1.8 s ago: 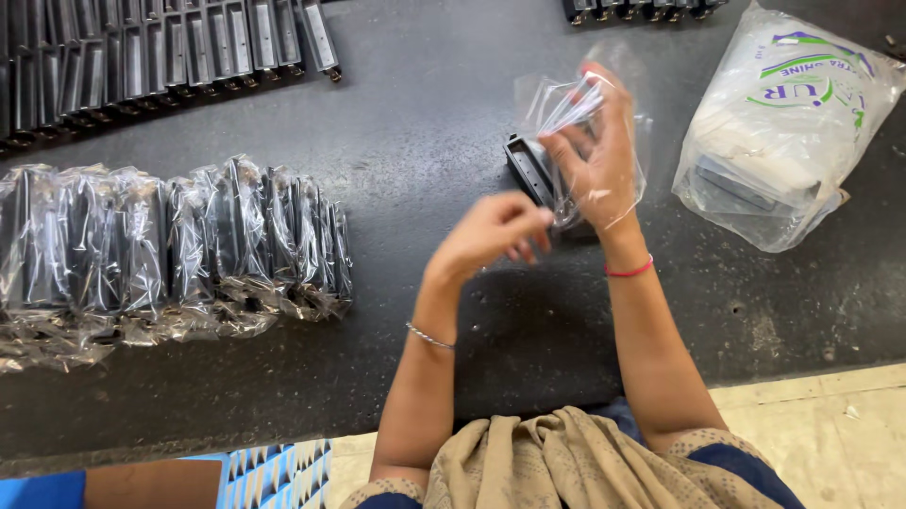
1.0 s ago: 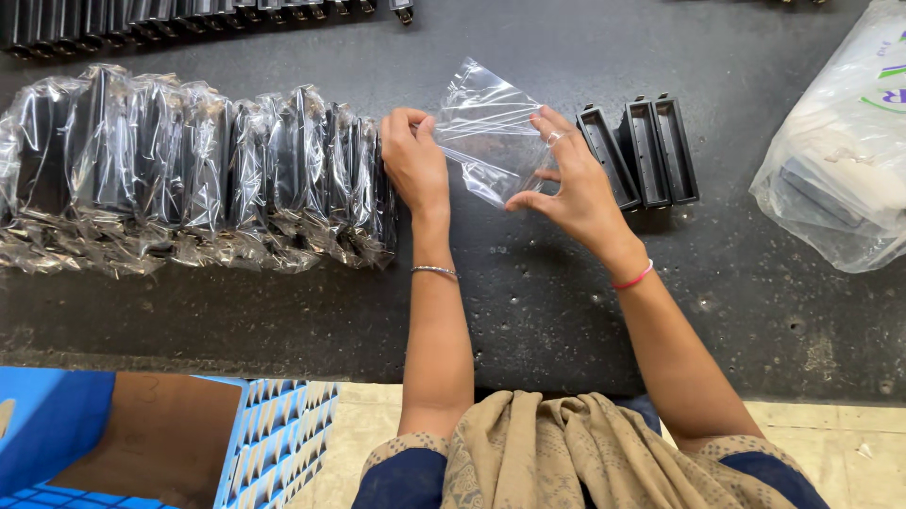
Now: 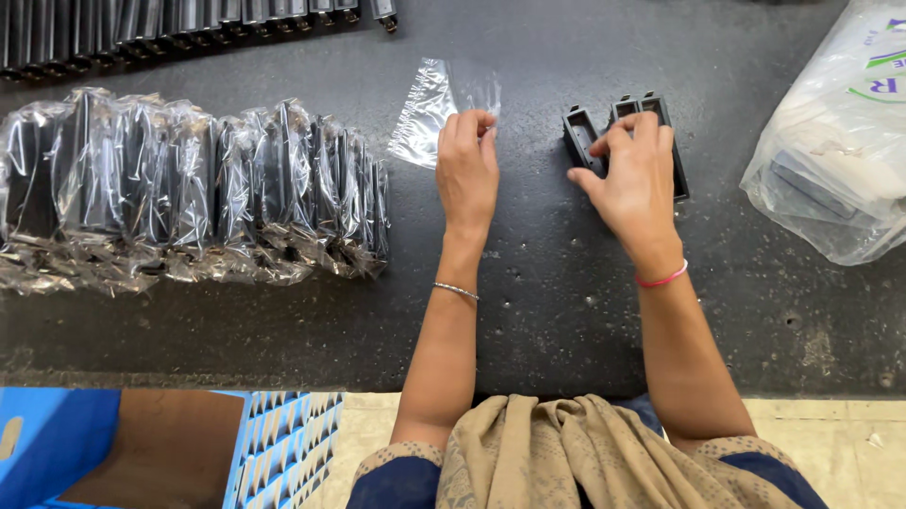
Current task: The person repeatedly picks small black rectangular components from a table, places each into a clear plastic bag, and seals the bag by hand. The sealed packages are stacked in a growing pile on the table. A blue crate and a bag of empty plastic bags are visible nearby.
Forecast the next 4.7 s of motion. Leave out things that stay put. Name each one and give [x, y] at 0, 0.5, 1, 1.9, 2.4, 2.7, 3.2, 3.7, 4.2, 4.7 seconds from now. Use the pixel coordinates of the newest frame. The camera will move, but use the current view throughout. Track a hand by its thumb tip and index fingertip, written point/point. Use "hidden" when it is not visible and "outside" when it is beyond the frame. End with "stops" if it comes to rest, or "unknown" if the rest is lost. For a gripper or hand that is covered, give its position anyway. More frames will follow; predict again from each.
black rectangular component: [585, 148] [587, 134] [585, 145] [522, 115] [500, 136] [502, 138] [509, 172] [523, 204] [529, 207] [544, 178]
clear plastic bag: [444, 117] [454, 113] [502, 115] [509, 119] [496, 137] [512, 142] [512, 152] [520, 190] [532, 201] [540, 164]
left hand: [490, 132]/[487, 123] [496, 134]/[503, 113] [547, 129]/[548, 117] [583, 136]/[582, 120] [578, 149]/[578, 133] [489, 143]/[519, 116] [510, 155]/[502, 152] [505, 136]/[423, 122] [531, 141]/[511, 145] [522, 109]/[517, 122]
right hand: [576, 175]/[596, 151] [604, 131]/[602, 136] [592, 136]/[581, 142] [561, 153]/[558, 130] [543, 170]/[542, 181] [565, 164]/[550, 157] [585, 145]/[574, 137] [597, 138]/[590, 132] [591, 154]/[590, 142] [570, 153]/[560, 142]

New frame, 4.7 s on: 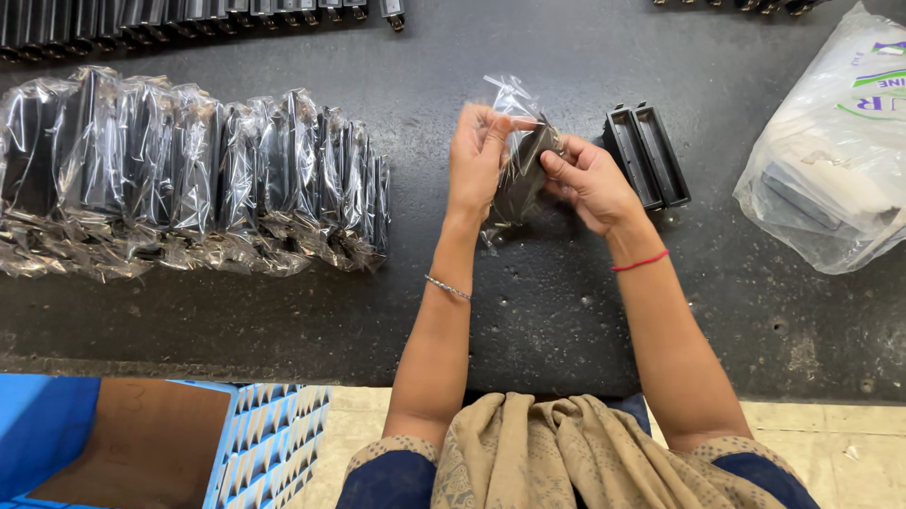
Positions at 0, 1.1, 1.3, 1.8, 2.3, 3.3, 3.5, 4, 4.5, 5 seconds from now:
black rectangular component: [522, 175] [513, 189] [515, 190] [523, 180] [527, 176] [521, 147] [534, 144] [548, 140] [546, 143] [566, 150]
clear plastic bag: [520, 163] [510, 178] [513, 182] [518, 169] [527, 173] [526, 143] [538, 141] [554, 136] [552, 140] [570, 146]
left hand: [506, 114]/[501, 125] [520, 139]/[509, 135] [516, 154]/[519, 135] [530, 145]/[494, 118] [530, 144]/[532, 130] [522, 137]/[517, 115] [538, 142]/[533, 116] [553, 144]/[547, 109] [545, 141]/[531, 123] [561, 155]/[566, 125]
right hand: [546, 155]/[537, 146] [539, 165]/[530, 150] [539, 167]/[532, 151] [546, 160]/[537, 147] [552, 156]/[540, 141] [540, 164]/[553, 106] [548, 143]/[566, 96] [583, 120]/[578, 105] [573, 125]/[572, 96] [591, 121]/[571, 120]

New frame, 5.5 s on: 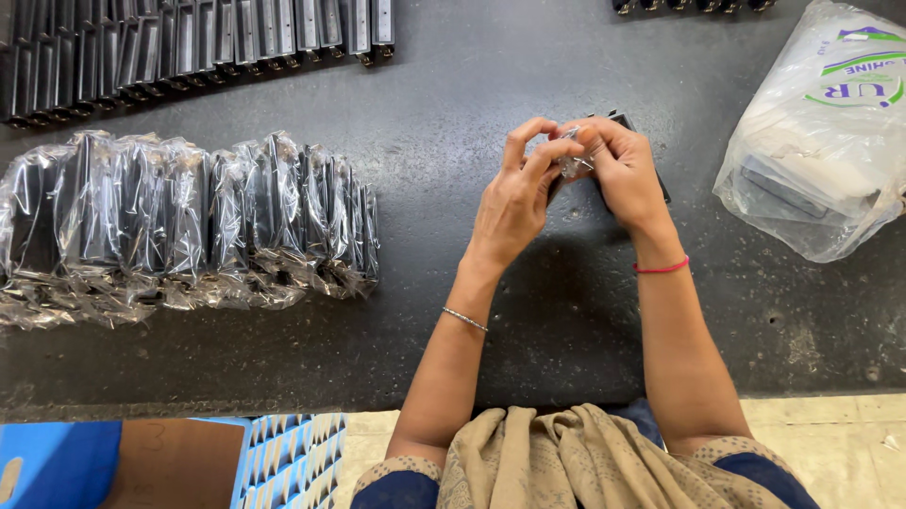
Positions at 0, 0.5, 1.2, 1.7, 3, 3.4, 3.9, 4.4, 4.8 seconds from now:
black rectangular component: [561, 167] [560, 169] [566, 167] [562, 168] [229, 164] [256, 195] stops
clear plastic bag: [563, 163] [562, 166] [568, 162] [566, 165] [228, 165] [257, 193] stops
left hand: [551, 170]/[571, 144] [549, 166]/[567, 144] [558, 171]/[567, 122] [556, 168]/[561, 136] [247, 131]/[224, 112] [386, 117]/[353, 76] [545, 174]/[539, 145] [529, 159]/[521, 140] [524, 159]/[517, 142]
right hand: [584, 127]/[561, 133] [579, 152]/[563, 139] [580, 140]/[563, 136] [580, 135]/[561, 138] [683, 78]/[686, 46] [741, 79]/[735, 67] [675, 124]/[675, 116] [851, 153]/[870, 113] [855, 118]/[864, 104]

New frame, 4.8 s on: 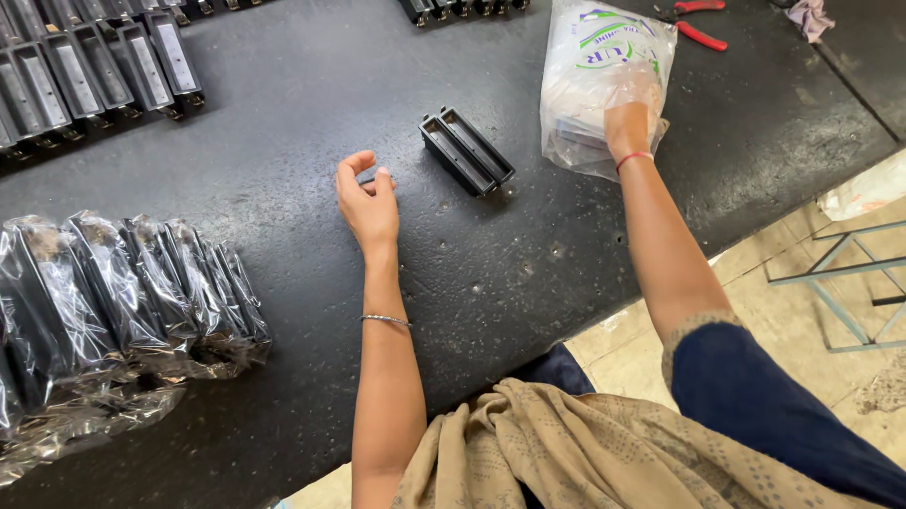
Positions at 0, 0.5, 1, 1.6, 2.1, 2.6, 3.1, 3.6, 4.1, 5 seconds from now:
clear plastic bag: hidden hidden [528, 210] [403, 216] [412, 242] [424, 235] [452, 233] [426, 256] [501, 122] [341, 187]
left hand: [381, 171]/[369, 158] [382, 172]/[373, 157] [421, 150]/[422, 132] [379, 170]/[367, 160] [379, 160]/[385, 168] [374, 156]/[385, 174] [355, 160]/[355, 188] [417, 167]/[423, 183] [509, 204]/[509, 225] [279, 186]/[240, 177]
right hand: [611, 76]/[612, 65] [615, 95]/[615, 91] [519, 126]/[512, 135] [419, 154]/[417, 147] [411, 169]/[414, 171] [414, 160]/[407, 167] [457, 139]/[453, 156] [459, 215]/[445, 218] [470, 108]/[485, 82] [380, 254]/[366, 168]

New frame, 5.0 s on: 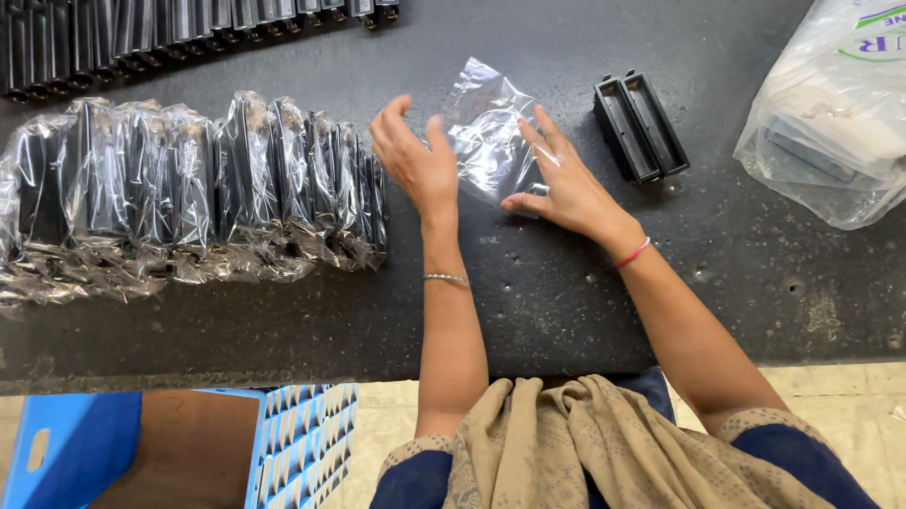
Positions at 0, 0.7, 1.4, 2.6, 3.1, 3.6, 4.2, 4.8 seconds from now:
black rectangular component: [624, 130] [624, 130] [613, 128] [512, 116] [507, 119] [527, 105] [525, 117] [532, 179]
clear plastic bag: [488, 133] [489, 125] [464, 126] [488, 121] [506, 111] [528, 108] [524, 127] [542, 172]
left hand: [433, 116]/[403, 99] [542, 162]/[547, 107] [511, 124]/[500, 104] [554, 134]/[541, 105] [589, 136]/[568, 99] [517, 144]/[481, 135] [561, 176]/[544, 161] [517, 155]/[524, 138]
right hand: [502, 210]/[519, 119] [521, 179]/[528, 116] [614, 131]/[628, 133] [555, 144]/[553, 129] [561, 136]/[538, 124] [539, 148]/[551, 115] [551, 143]/[548, 118] [556, 172]/[541, 154]

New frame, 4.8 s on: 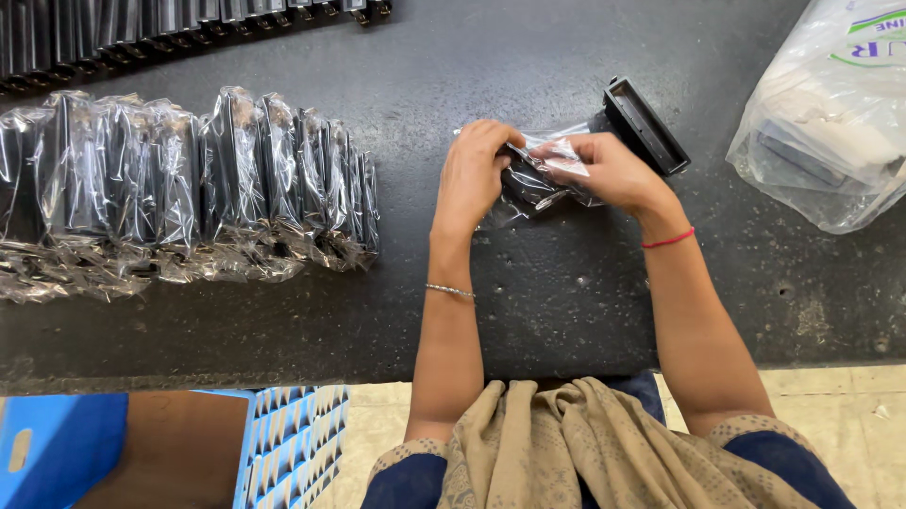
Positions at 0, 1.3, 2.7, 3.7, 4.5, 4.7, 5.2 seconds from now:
black rectangular component: [524, 181] [516, 170] [524, 177] [533, 184] [533, 166] [534, 163] [542, 140]
clear plastic bag: [535, 173] [518, 148] [527, 162] [534, 179] [538, 166] [539, 158] [553, 135]
left hand: [510, 156]/[517, 139] [490, 115]/[495, 121] [517, 143]/[531, 116] [526, 127]/[519, 126] [536, 111]/[544, 102] [543, 113]/[543, 106] [562, 130]/[549, 112]
right hand: [549, 173]/[534, 155] [557, 135]/[548, 126] [545, 151]/[533, 133] [542, 152]/[528, 151] [545, 144]/[550, 116] [564, 132]/[562, 96] [579, 128]/[568, 103]

